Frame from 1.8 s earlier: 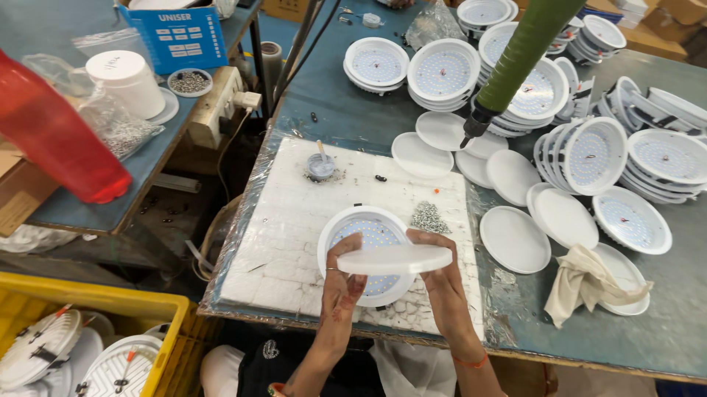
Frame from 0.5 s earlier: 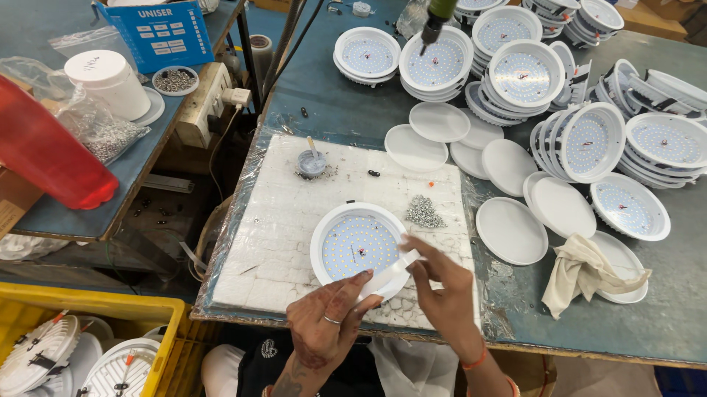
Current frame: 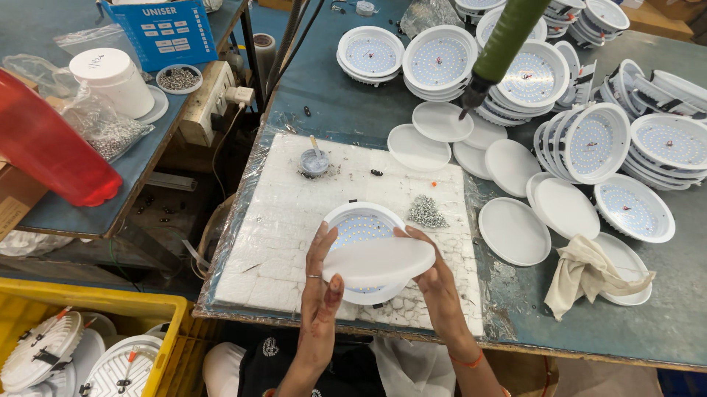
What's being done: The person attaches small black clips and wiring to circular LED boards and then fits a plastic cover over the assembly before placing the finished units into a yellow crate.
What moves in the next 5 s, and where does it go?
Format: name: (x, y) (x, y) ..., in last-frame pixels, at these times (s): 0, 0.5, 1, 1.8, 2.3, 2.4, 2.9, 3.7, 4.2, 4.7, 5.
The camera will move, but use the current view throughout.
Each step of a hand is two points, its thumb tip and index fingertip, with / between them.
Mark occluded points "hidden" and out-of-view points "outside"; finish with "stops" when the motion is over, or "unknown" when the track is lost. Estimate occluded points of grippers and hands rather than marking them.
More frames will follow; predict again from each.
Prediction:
round white diffuser cover: (379, 261) (387, 269) (370, 247) (364, 249) (367, 253) (368, 255) (363, 250) (364, 246) (381, 229) (391, 241) (398, 258)
round white LED housing with black clips: (363, 248) (363, 248) (363, 248) (363, 248) (363, 248) (363, 248) (364, 254) (365, 254) (377, 245) (381, 249) (386, 264)
left hand: (338, 278)/(331, 232) (363, 293)/(338, 242) (366, 297)/(324, 214) (352, 309)/(347, 223) (367, 300)/(351, 228) (368, 293)/(350, 229) (305, 221)/(277, 193) (335, 228)/(303, 209) (367, 220)/(352, 192) (392, 247)/(371, 217) (398, 259)/(388, 237)
right hand: (428, 269)/(409, 234) (449, 253)/(400, 236) (414, 261)/(403, 220) (396, 288)/(399, 229) (396, 291)/(400, 238) (395, 289)/(398, 241) (391, 251)/(404, 223) (390, 248)/(401, 224) (403, 233)/(415, 212) (401, 249)/(414, 224) (409, 267)/(420, 233)

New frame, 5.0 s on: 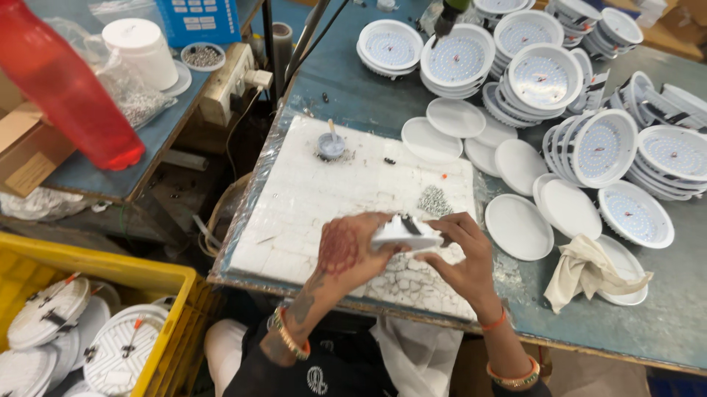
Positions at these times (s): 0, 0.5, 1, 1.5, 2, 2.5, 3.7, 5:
round white LED housing with black clips: (404, 234) (395, 254) (374, 270) (376, 265) (370, 271) (372, 274) (374, 266) (373, 267)
left hand: (407, 244)/(397, 222) (396, 271)/(386, 225) (373, 293)/(393, 260) (371, 286)/(382, 250) (371, 293)/(380, 269) (384, 297)/(389, 280) (381, 288)/(390, 269) (385, 288)/(394, 275)
right hand: (416, 252)/(430, 220) (402, 263)/(400, 236) (398, 249)/(398, 264) (392, 243)/(391, 258) (372, 298)/(379, 261) (377, 299)/(387, 265) (386, 286)/(383, 253) (383, 286)/(394, 257)

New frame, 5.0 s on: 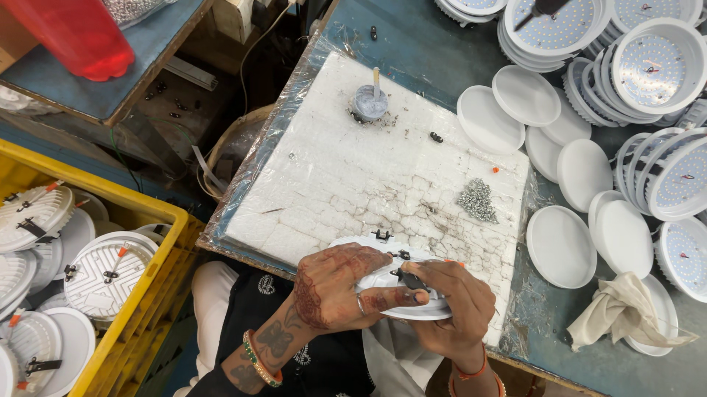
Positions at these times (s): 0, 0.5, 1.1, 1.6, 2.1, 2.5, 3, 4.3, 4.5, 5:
right hand: (398, 290)/(420, 264) (405, 289)/(417, 263) (388, 301)/(428, 270) (385, 299)/(430, 270) (407, 292)/(424, 263) (401, 293)/(431, 264) (393, 298)/(431, 262) (420, 280)/(425, 259) (425, 281)/(424, 259) (403, 279)/(421, 253)

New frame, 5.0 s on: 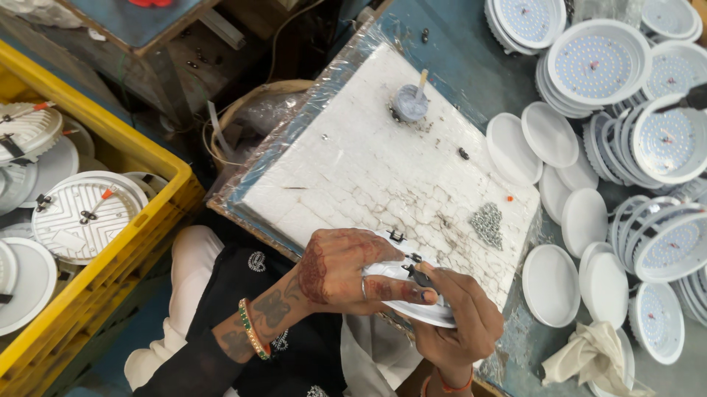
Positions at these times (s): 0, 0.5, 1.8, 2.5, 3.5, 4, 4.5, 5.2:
left hand: (410, 303)/(427, 292) (409, 307)/(424, 287) (402, 298)/(416, 282) (403, 299)/(421, 283) (401, 296)/(415, 286) (402, 301)/(418, 286) (400, 300)/(419, 285) (406, 294)/(424, 283)
right hand: (408, 286)/(433, 264) (401, 283)/(438, 258) (388, 283)/(430, 259) (407, 293)/(428, 256) (390, 283)/(430, 258) (395, 282)/(429, 257) (416, 292)/(426, 255) (409, 291)/(431, 256)

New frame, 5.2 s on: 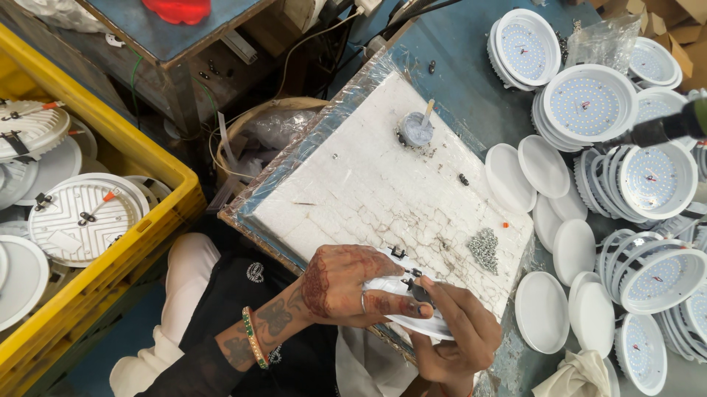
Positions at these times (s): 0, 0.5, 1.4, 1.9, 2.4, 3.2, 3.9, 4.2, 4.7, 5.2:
right hand: (408, 311)/(431, 277) (415, 288)/(512, 322) (403, 286)/(416, 265) (400, 322)/(471, 284) (400, 299)/(430, 282) (412, 309)/(431, 280) (422, 322)/(431, 284) (417, 311)/(433, 283) (414, 310)/(433, 284) (419, 309)/(439, 281)

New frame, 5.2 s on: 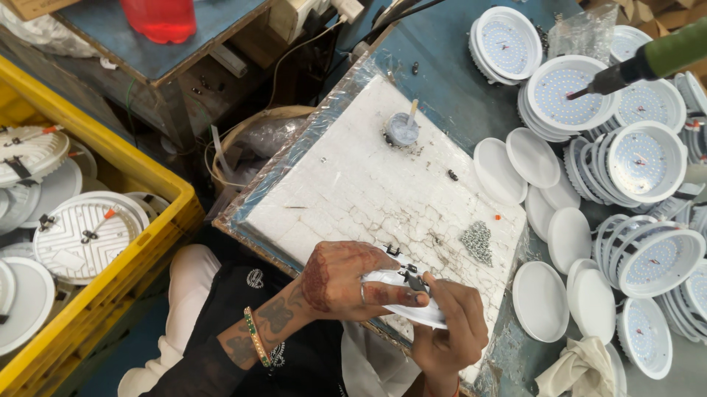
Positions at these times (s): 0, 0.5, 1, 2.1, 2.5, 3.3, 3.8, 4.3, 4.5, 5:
round white LED housing with black clips: (403, 292) (419, 280) (423, 274) (410, 257) (401, 251) (409, 252) (412, 255) (418, 258) (424, 262) (431, 261)
green electric screwdriver: (654, 61) (654, 61) (654, 61) (654, 61) outside outside outside outside (698, 40) outside
small silver screw: hidden hidden (458, 211) (471, 183) (528, 134) (498, 121) (491, 118) hidden hidden hidden
left hand: (402, 302)/(421, 295) (402, 298)/(430, 271) (409, 292)/(435, 265) (404, 273)/(426, 238) (395, 265)/(417, 228) (401, 266)/(423, 234) (407, 270)/(427, 238) (412, 274)/(433, 244) (416, 279)/(438, 248) (427, 282)/(452, 244)
right hand: (415, 304)/(432, 275) (533, 265)/(524, 251) (458, 212)/(457, 212) (469, 192)/(471, 184) (519, 143)/(531, 128) (492, 131)/(498, 122) (483, 125)/(490, 114) (524, 113)/(549, 105) (560, 115)/(590, 106) outside

